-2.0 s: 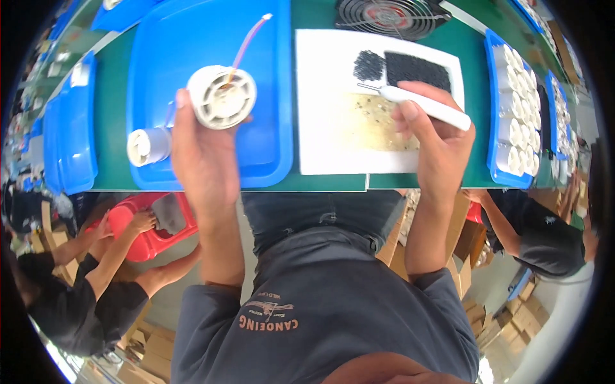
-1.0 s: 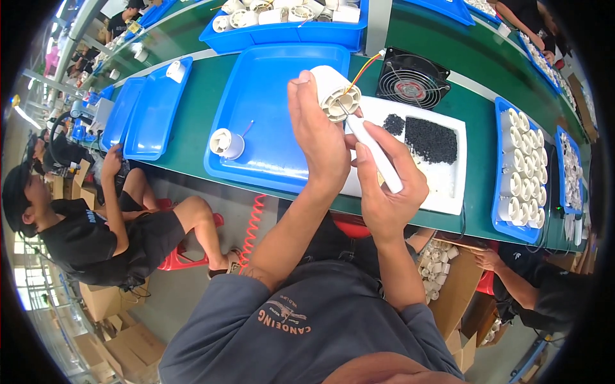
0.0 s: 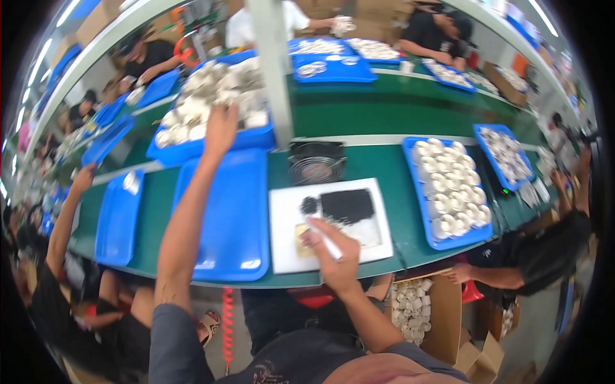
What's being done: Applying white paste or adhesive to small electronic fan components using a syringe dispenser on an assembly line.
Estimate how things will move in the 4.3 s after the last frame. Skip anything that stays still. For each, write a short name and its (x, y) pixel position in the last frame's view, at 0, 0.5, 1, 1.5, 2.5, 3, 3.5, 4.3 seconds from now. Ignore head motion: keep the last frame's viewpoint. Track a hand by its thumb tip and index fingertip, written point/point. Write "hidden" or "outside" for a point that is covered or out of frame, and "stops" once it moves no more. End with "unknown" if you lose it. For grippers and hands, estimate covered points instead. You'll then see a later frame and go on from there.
white pen-shaped applicator tool: (325, 241) (329, 246) (347, 235) (331, 237) (342, 246) (334, 247) (367, 216) (344, 228)
white cylindrical fan unit with wire: hidden hidden (195, 237) (229, 220) (239, 225) (240, 218) stops
left hand: (234, 104)/(231, 110) (203, 211)/(193, 199) (194, 234)/(187, 226) (210, 208)/(231, 207) (217, 225)/(235, 215) (224, 220)/(234, 212) stops
right hand: (312, 237)/(311, 220) (317, 249)/(316, 228) (337, 238)/(334, 219) (321, 240)/(319, 222) (330, 249)/(329, 230) (324, 249)/(321, 229) (356, 214)/(355, 204) (334, 227)/(337, 218)

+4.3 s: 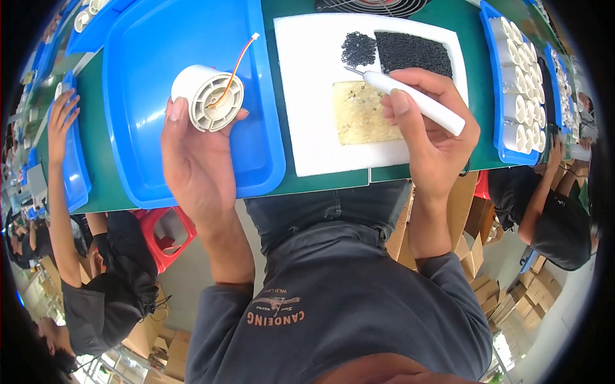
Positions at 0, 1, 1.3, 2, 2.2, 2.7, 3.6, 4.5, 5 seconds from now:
white pen-shaped applicator tool: (413, 101) (381, 105) (413, 107) (414, 102) (412, 98) (381, 121) (346, 126) (318, 129) (335, 118)
white cylindrical fan unit with wire: (208, 97) (210, 97) (209, 98) (209, 98) (204, 97) (218, 61) (245, 47) (233, 60) (256, 41)
left hand: (166, 109)/(195, 75) (171, 108)/(192, 76) (172, 110)/(196, 77) (165, 110)/(196, 75) (167, 111)/(190, 79) (160, 64)/(203, 35) (169, 50)/(226, 35) (184, 61)/(225, 52) (238, 45)/(216, 14)
right hand: (393, 94)/(400, 78) (364, 104)/(365, 82) (389, 104)/(392, 85) (397, 98)/(402, 81) (397, 96)/(399, 79) (372, 124)/(367, 91) (338, 128)/(324, 87) (303, 138)/(303, 90) (324, 125)/(323, 82)

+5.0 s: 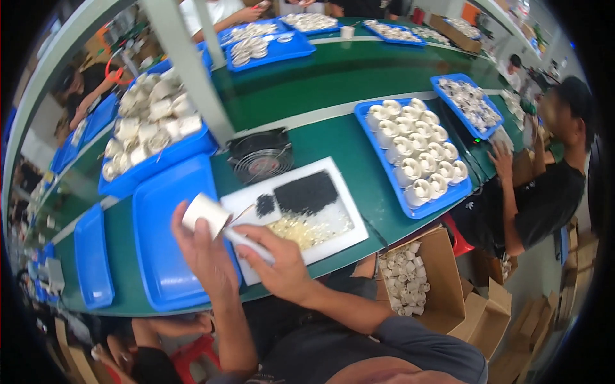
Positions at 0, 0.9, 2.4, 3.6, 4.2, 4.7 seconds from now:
white pen-shaped applicator tool: (249, 246) (240, 255) (287, 236) (287, 240) (316, 210) (352, 206)
left hand: (197, 220)/(188, 203) (228, 233)/(204, 205) outside outside (131, 323)/(140, 313) (216, 264)/(186, 240)
right hand: (244, 250)/(239, 230) (251, 251)/(232, 240) (280, 240)/(275, 230) (281, 242)/(277, 232) (314, 215)/(313, 194) (333, 208)/(330, 197)

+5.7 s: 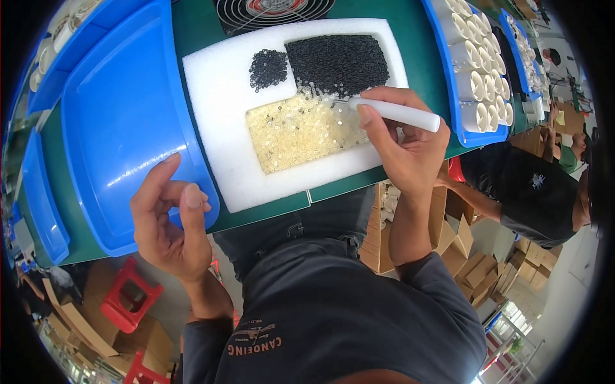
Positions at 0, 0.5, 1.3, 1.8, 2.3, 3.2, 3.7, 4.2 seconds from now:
white pen-shaped applicator tool: (394, 112) (399, 112) (402, 108) (464, 147) (502, 193) (401, 142) (398, 147) (398, 158)
white cylindrical fan unit with wire: (475, 117) (475, 117) (475, 117) (475, 117) (480, 116) (326, 37) (327, 38) (344, 56)
left hand: (188, 186)/(166, 160) (189, 185)/(168, 159) (190, 182)/(169, 158) (252, 187)/(238, 160) (473, 128)/(478, 119) (267, 15)/(314, 6) (270, 14)/(313, 10) (309, 20)/(317, 30)
right hand: (362, 109)/(366, 100) (367, 109)/(371, 99) (372, 106)/(372, 91) (461, 150)/(457, 115) (505, 201)/(510, 179) (392, 137)/(401, 98) (385, 139)/(404, 103) (383, 150)/(401, 114)

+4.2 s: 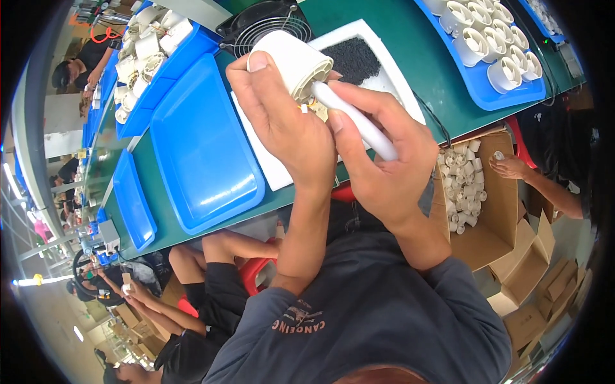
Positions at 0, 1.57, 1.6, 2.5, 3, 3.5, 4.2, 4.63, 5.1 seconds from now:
white pen-shaped applicator tool: (354, 119) (354, 120) (362, 118) (393, 86) (452, 135) (520, 111) (494, 154) hidden hidden
white cylindrical fan unit with wire: (291, 65) (246, 73) (258, 75) (151, 55) hidden hidden hidden hidden hidden
white cylindrical fan unit with wire: (504, 75) (504, 75) (504, 75) (504, 75) (504, 75) (504, 75) (502, 123) (488, 245) (469, 288)
blue plastic tray: (204, 147) (204, 147) (204, 147) (204, 147) (207, 146) (168, 173) outside outside (488, 35)
blue plastic tray of fan units: (483, 43) (483, 43) (483, 43) (483, 43) (483, 43) (468, 21) (476, 66) (498, 172) (474, 216)
left hand: (247, 61)/(270, 58) (242, 69)/(249, 45) (264, 67)/(252, 46) (155, 41)/(160, 49) (176, 179)/(162, 180) (128, 218)/(129, 212) (164, 55)/(164, 27) outside (411, 59)/(384, 39)
right hand: (339, 116)/(339, 85) (341, 122)/(338, 83) (349, 120)/(348, 81) (382, 96)/(374, 71) (432, 106)/(418, 111) (514, 85)/(511, 98) (497, 132)/(502, 124) (494, 248)/(497, 247) (478, 289)/(483, 278)

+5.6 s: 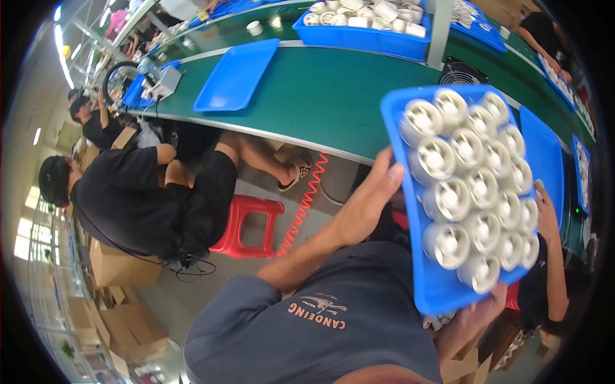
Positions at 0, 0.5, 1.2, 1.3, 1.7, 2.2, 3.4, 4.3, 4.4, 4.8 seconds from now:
white pen-shaped applicator tool: hidden (359, 176) (348, 223) (346, 222) (409, 202) (420, 194) (495, 127) (481, 130) stops
white cylindrical fan unit with wire: (479, 273) (382, 131) (357, 173) (350, 174) (358, 167) (378, 149) (323, 107) (360, 110) stops
blue plastic tray of fan units: (463, 190) (339, 95) (353, 99) (348, 105) (348, 103) (350, 102) (373, 64) stops
left hand: (397, 165)/(409, 152) (281, 68)/(285, 70) (301, 65)/(306, 68) (293, 68)/(299, 71) (304, 63)/(307, 63) (310, 60)/(313, 59) (332, 84)/(331, 77) (363, 83)/(369, 82) stops
right hand: (494, 282)/(489, 270) (348, 146)/(357, 146) (340, 223)/(336, 232) (339, 222)/(333, 229) (408, 215)/(394, 185) (414, 209)/(400, 192) (477, 123)/(481, 121) (465, 125)/(468, 125) stops

